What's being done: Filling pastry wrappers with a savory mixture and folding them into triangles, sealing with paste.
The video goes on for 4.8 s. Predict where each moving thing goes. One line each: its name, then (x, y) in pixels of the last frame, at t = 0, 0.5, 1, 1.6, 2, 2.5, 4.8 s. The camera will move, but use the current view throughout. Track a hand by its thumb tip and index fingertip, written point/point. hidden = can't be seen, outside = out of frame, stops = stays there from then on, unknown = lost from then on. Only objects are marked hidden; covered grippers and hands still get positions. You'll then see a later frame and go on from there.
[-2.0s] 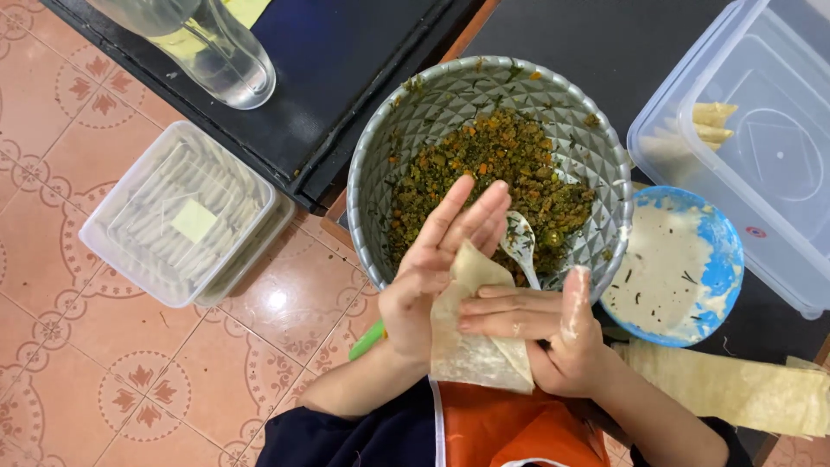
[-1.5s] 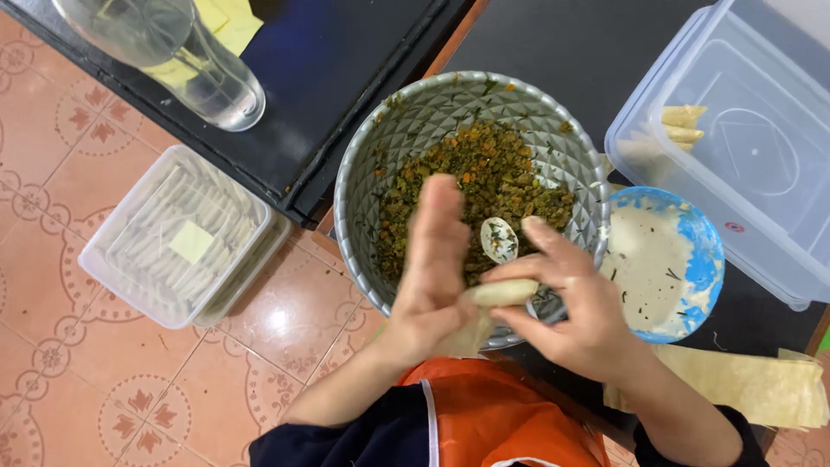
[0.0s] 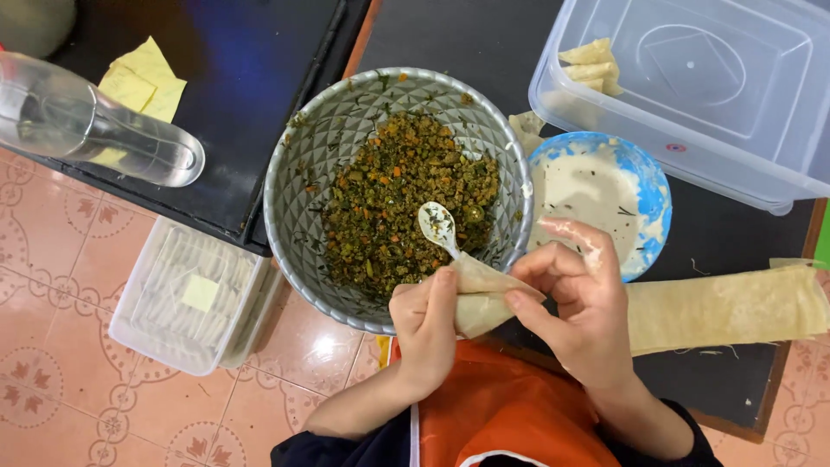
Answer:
filled pastry wrapper (samosa): (482, 296) (507, 266) (487, 246) (514, 284) (499, 277) (545, 245) (587, 85)
pastry wrapper (samosa): (707, 309) (707, 309) (707, 309) (707, 309) (707, 309) (707, 309) outside
left hand: (446, 270)/(438, 321) (519, 305)/(510, 266) (486, 264)/(493, 234) (526, 305)/(533, 274) (509, 299)/(500, 219) (518, 294)/(485, 195) (628, 369)/(643, 313)
right hand: (510, 292)/(546, 226) (563, 270)/(602, 210) (633, 239)/(601, 211) (576, 253)/(585, 207) (504, 314)/(506, 313) (576, 233)/(589, 201) outside

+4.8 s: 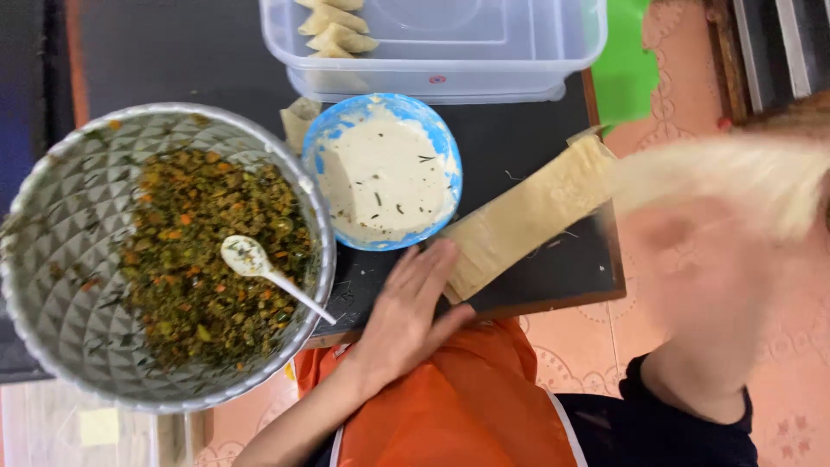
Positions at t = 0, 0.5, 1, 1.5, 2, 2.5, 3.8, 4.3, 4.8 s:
pastry wrapper (samosa): (720, 179) (277, 421) (259, 387) (261, 384) (151, 424) (272, 363) outside outside (21, 407)
white plastic spoon: (270, 274) (270, 274) (270, 274) (270, 274) (270, 274) (270, 274) (212, 304) (232, 337) (216, 289)
left hand: (471, 309)/(458, 254) (286, 416)/(281, 352) (222, 386)/(196, 310) (184, 429)/(213, 380) (170, 354)/(159, 318) outside/(196, 390) (70, 410)/(20, 398) (67, 409)/(5, 401) (129, 387)/(39, 368)
right hand: (687, 217)/(700, 221) (329, 291)/(310, 313) (316, 316)/(288, 265) (327, 299)/(316, 271) unknown

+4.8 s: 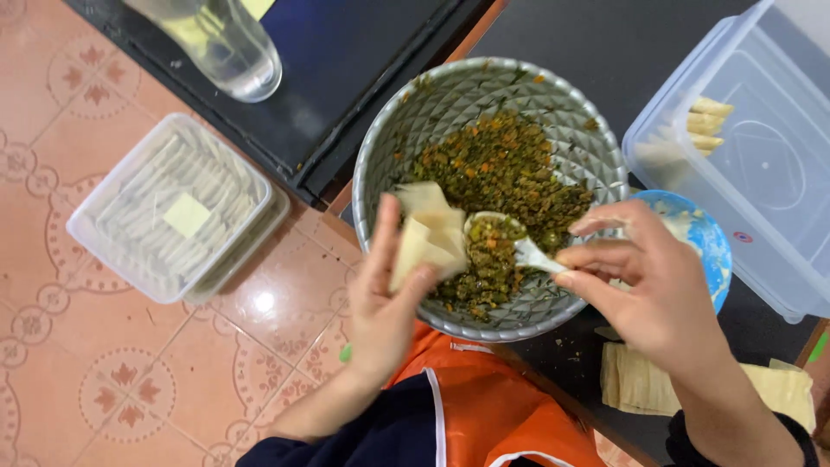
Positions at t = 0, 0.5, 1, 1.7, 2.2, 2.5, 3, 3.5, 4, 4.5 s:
pastry wrapper (samosa): (428, 239) (462, 247) (421, 241) (494, 273) (503, 267) (542, 274) (511, 326) (528, 304) (508, 305) (542, 369)
white plastic spoon: (532, 254) (565, 224) (532, 274) (492, 211) stops
left hand: (433, 270)/(386, 200) (439, 283)/(421, 216) (407, 283)/(376, 225) (467, 305)/(458, 243) (484, 290)/(481, 229) (493, 286)/(489, 252) (515, 311)/(509, 220) (517, 276)/(529, 292) (501, 313)/(513, 260) (554, 372)/(565, 356)
right hand: (557, 278)/(578, 235) (603, 265)/(604, 254) (567, 291)/(561, 252) (554, 297)/(616, 226) (580, 325)/(583, 273) (560, 321)/(658, 242) (566, 352)/(627, 288) (518, 356)/(512, 321) (609, 246)/(630, 186) (614, 358)/(587, 245)

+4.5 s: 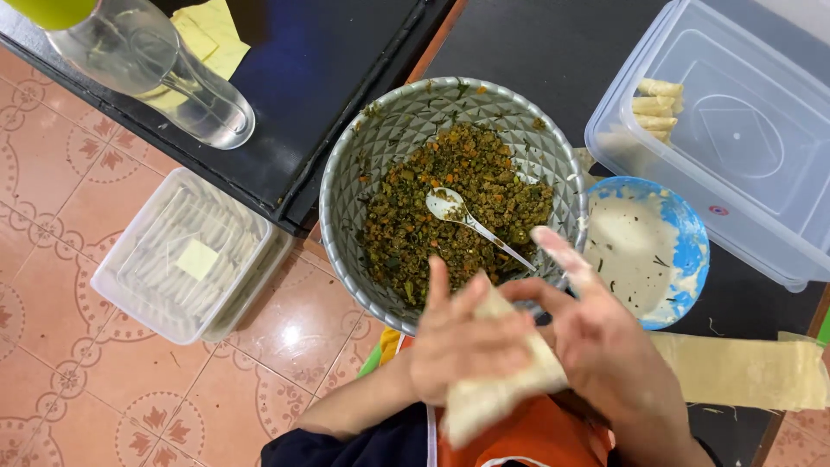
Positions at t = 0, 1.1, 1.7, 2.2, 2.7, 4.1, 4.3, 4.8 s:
pastry wrapper (samosa): (499, 363) (475, 279) (511, 300) (492, 295) (680, 157) (646, 137) stops
pastry wrapper (samosa): (724, 371) (724, 371) (724, 371) (724, 371) (724, 371) (724, 371) (763, 369) (772, 375)
left hand: (518, 366)/(520, 348) (480, 299)/(481, 248) (520, 319)/(524, 276) (497, 307)/(488, 234) (568, 327)/(543, 226) (636, 364)/(646, 360) (645, 367)/(650, 365) (656, 387)/(667, 374)
right hand: (547, 342)/(535, 240) (662, 276)/(622, 246) (556, 283)/(585, 252) (532, 299)/(521, 292) (739, 164)/(792, 139) (634, 367)/(668, 349) (653, 376)/(685, 349) (667, 366)/(734, 338)

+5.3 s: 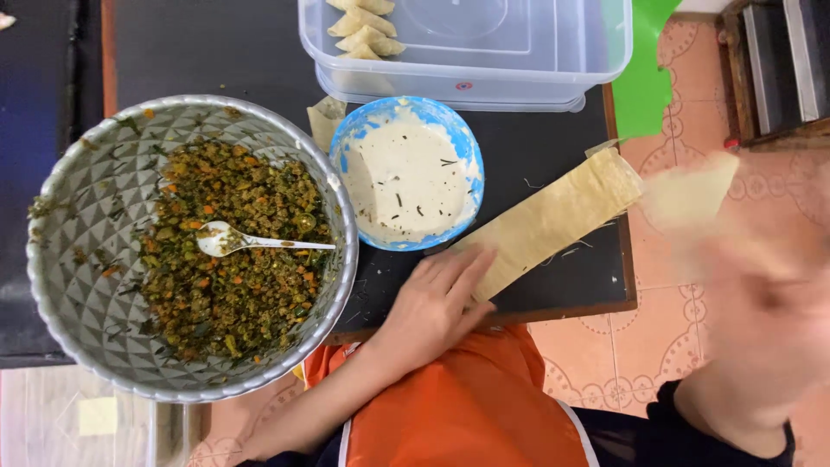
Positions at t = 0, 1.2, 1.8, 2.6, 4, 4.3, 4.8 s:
pastry wrapper (samosa): (694, 201) (383, 331) (352, 317) (349, 302) (72, 364) (71, 354) (194, 305)
white plastic spoon: (249, 241) (249, 241) (249, 241) (249, 241) (242, 282) (255, 288) (235, 244)
left hand: (493, 305)/(490, 256) (285, 361)/(267, 287) (261, 341)/(294, 313) (284, 317)/(283, 267) (53, 425)/outside (51, 419)/outside (168, 351)/(99, 312)
right hand: (646, 245)/(683, 271) (349, 329)/(310, 279) (356, 291)/(358, 235) (361, 284)/(374, 230) (235, 272)/(193, 270) (240, 281)/(209, 264) (223, 250)/(186, 205)

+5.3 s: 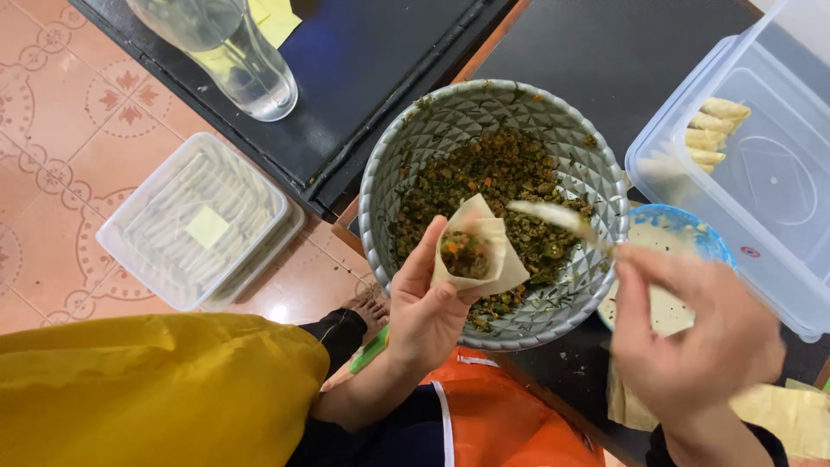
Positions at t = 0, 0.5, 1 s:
pastry wrapper (samosa): (475, 250) (502, 285) (507, 279)
white plastic spoon: (575, 223) (488, 239) (488, 239)
left hand: (453, 288)/(442, 224) (479, 332)/(484, 264) (496, 306)/(506, 251)
right hand: (622, 254)/(616, 259) (572, 343)/(524, 295) (534, 363)/(576, 280)

